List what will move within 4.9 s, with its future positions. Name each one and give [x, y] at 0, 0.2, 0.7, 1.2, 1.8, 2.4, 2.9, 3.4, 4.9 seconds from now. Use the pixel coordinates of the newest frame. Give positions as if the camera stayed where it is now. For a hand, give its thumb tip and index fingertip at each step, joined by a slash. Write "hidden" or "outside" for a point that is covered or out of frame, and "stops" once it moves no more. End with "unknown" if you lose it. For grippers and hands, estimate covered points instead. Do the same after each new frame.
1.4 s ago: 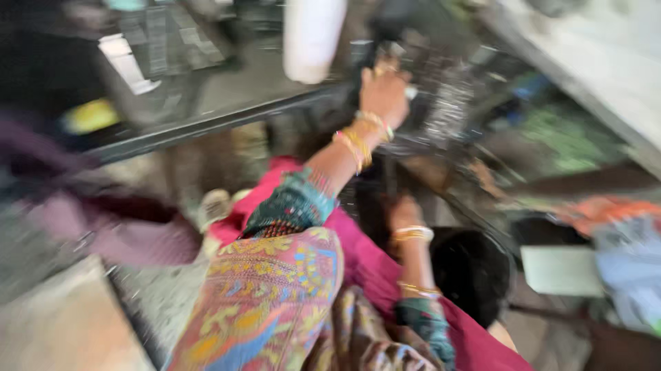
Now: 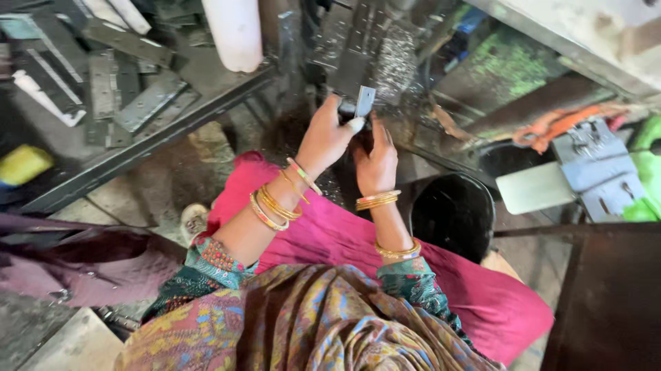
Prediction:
steel lever handle: hidden [373, 167] [357, 143] [351, 158] [352, 149] [344, 164] [352, 170] [352, 140] [349, 157]
small metal hinge plate: [364, 102] [361, 87] [344, 42] hidden hidden hidden hidden hidden hidden
left hand: [358, 119]/[351, 106] [356, 109]/[354, 99] [353, 79]/[347, 70] [344, 92]/[340, 85] [345, 76]/[340, 69] [353, 66]/[348, 65] [355, 47]/[349, 40] [348, 89]/[346, 73] [341, 75]/[337, 70]
right hand: [353, 142]/[370, 117] [371, 131]/[366, 121] [354, 159]/[365, 147] [344, 178]/[350, 179] [345, 169]/[355, 168] [343, 176]/[353, 176] [342, 183]/[353, 178] [349, 150]/[364, 137] [342, 172]/[353, 173]

